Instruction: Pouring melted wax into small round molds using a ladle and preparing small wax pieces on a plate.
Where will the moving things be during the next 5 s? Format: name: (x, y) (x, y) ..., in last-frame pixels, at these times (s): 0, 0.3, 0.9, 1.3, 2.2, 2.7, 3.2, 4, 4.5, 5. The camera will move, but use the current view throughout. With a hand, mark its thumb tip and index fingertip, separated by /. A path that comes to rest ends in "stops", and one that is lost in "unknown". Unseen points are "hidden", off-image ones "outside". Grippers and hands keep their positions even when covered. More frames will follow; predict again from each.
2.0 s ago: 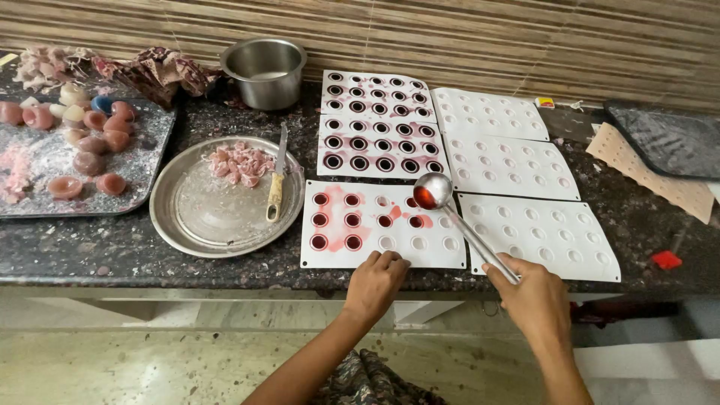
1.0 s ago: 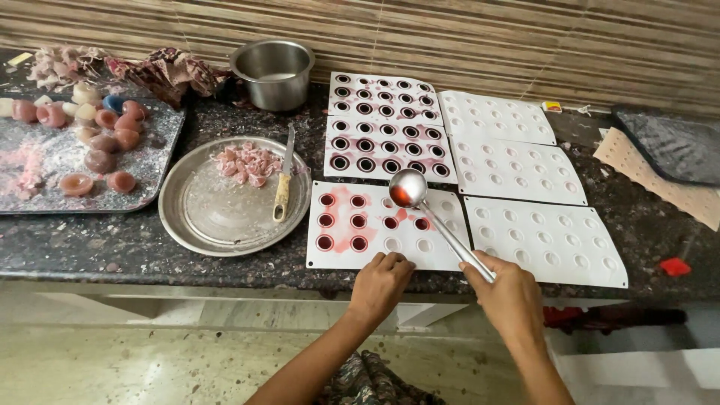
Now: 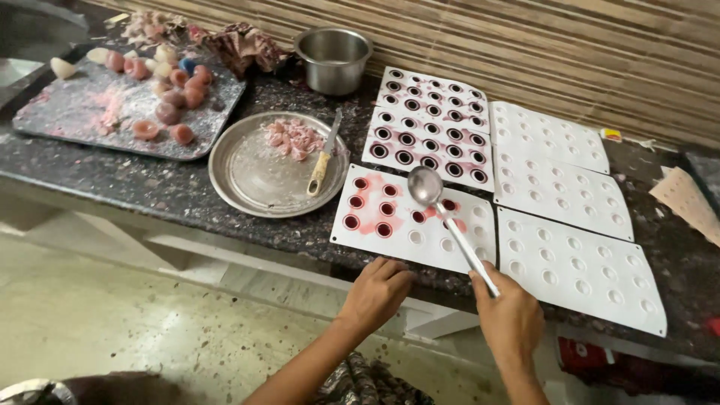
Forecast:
steel ladle: (449, 222) (374, 212) outside outside outside outside (106, 359) (481, 247) (480, 239) (479, 236)
left hand: (406, 284)/(411, 277) (312, 320)/(309, 310) outside outside outside outside outside (375, 292)/(376, 284) (429, 236)/(414, 219) (431, 234)/(416, 217)
right hand: (473, 276)/(488, 266) (407, 271)/(419, 256) outside outside outside outside (161, 382)/(172, 364) (516, 301)/(516, 291) (512, 292)/(515, 288) (512, 286)/(518, 282)

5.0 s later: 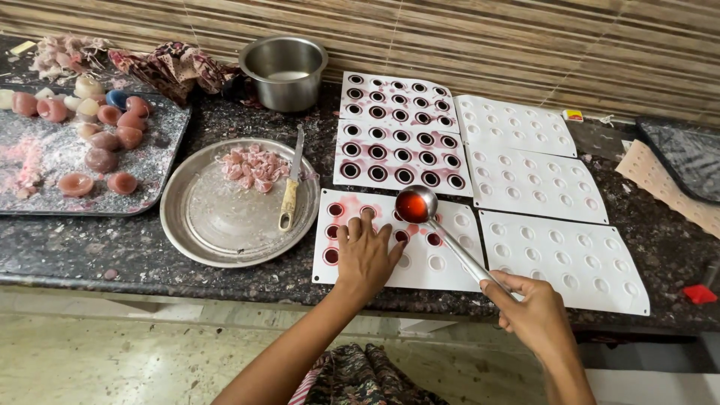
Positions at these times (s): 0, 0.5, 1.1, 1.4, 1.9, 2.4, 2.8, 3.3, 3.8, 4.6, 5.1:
steel ladle: (448, 239) (450, 239) (451, 240) (483, 239) (515, 251) (512, 246) (504, 244) (499, 246) (457, 251) outside outside
left hand: (403, 243)/(386, 228) (405, 242)/(386, 228) (406, 243)/(388, 226) (425, 248)/(407, 226) (471, 252)/(453, 227) (472, 247)/(454, 224) (470, 248)/(451, 227) (459, 250)/(439, 229) (352, 318)/(337, 294) outside outside
right hand: (484, 284)/(489, 278) (485, 288)/(493, 281) (488, 293)/(492, 285) (519, 297)/(520, 290) (541, 305)/(548, 303) (536, 303)/(549, 299) (528, 304)/(542, 296) (522, 306)/(532, 297) (489, 314)/(491, 304) outside outside

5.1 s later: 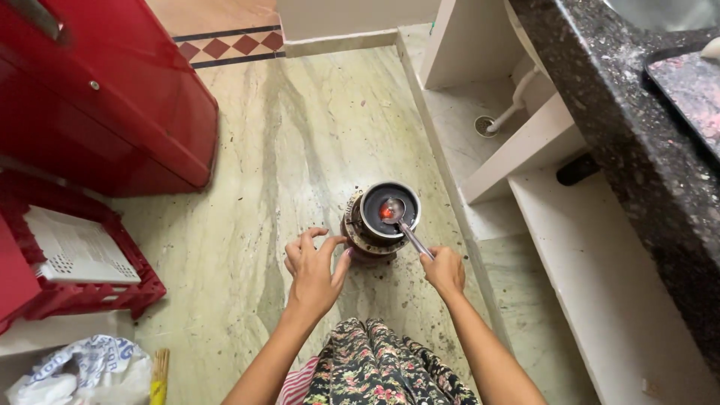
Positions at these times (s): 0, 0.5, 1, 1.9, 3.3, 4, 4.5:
steel ladle: (407, 231) (408, 235) (430, 255) outside outside outside outside
left hand: (349, 257)/(344, 241) (351, 249)/(348, 234) (375, 248)/(373, 234) outside outside outside outside
right hand: (423, 254)/(424, 253) (427, 270)/(428, 272) (447, 294)/(447, 290) outside outside outside outside

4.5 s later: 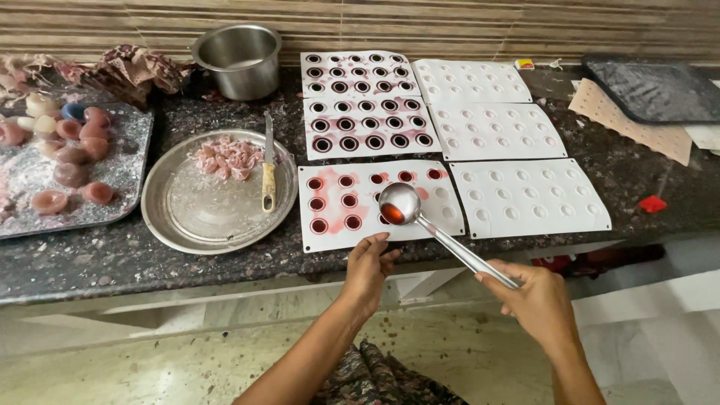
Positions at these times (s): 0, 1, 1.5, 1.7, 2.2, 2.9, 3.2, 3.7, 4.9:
steel ladle: (440, 235) (468, 232) (459, 234) (456, 236) (305, 277) outside outside outside (211, 347)
left hand: (382, 241)/(386, 237) (400, 238)/(414, 232) (400, 242)/(412, 235) (391, 261)/(405, 254) (223, 389)/(231, 375) outside outside outside outside
right hand: (482, 278)/(486, 268) (506, 289)/(520, 278) (509, 291)/(518, 282) (506, 294)/(516, 284) (360, 325)/(360, 308) outside outside outside (270, 378)/(275, 349)

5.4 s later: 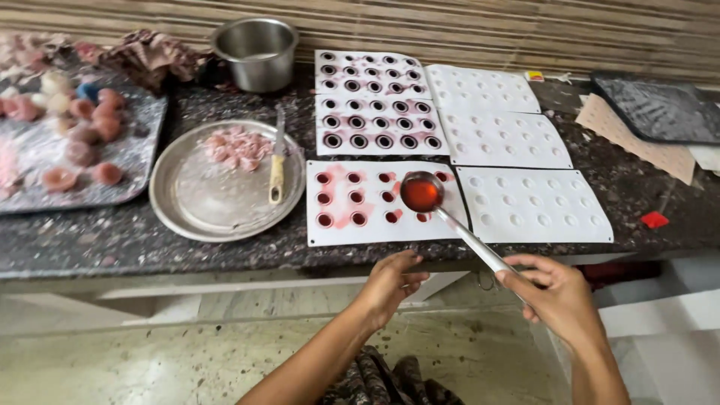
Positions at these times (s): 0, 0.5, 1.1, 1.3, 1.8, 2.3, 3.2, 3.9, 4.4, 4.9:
steel ladle: (461, 231) (480, 231) (480, 230) (481, 230) (492, 224) (513, 229) (502, 221) (277, 258) outside outside
left hand: (409, 257)/(416, 254) (416, 236)/(424, 232) (417, 237)/(426, 232) (415, 233)/(427, 232) (423, 228)/(432, 228) (438, 227)/(448, 226) (442, 220)/(452, 219) (261, 332)/(270, 319) outside outside
right hand: (503, 276)/(505, 263) (518, 273)/(523, 265) (519, 278)/(524, 261) (516, 277)/(526, 263) (526, 269)/(532, 259) (545, 282)/(554, 270) (541, 275)/(551, 268) (329, 289)/(331, 275) outside outside

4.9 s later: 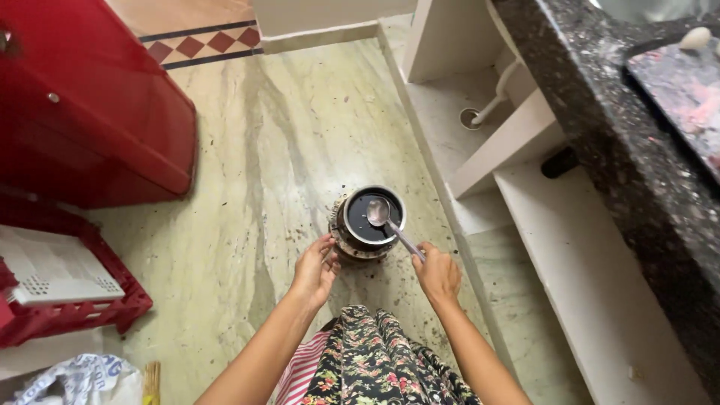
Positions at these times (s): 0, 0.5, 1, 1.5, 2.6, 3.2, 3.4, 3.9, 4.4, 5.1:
steel ladle: (396, 230) (388, 234) (410, 247) (463, 268) outside outside outside outside outside outside
left hand: (324, 240)/(328, 235) (323, 229)/(329, 225) (332, 230)/(337, 227) (388, 249)/(396, 244) outside outside outside outside outside outside
right hand: (414, 257)/(420, 247) (407, 262)/(413, 261) (431, 284)/(437, 279) (481, 310)/(482, 303) outside outside outside outside outside outside

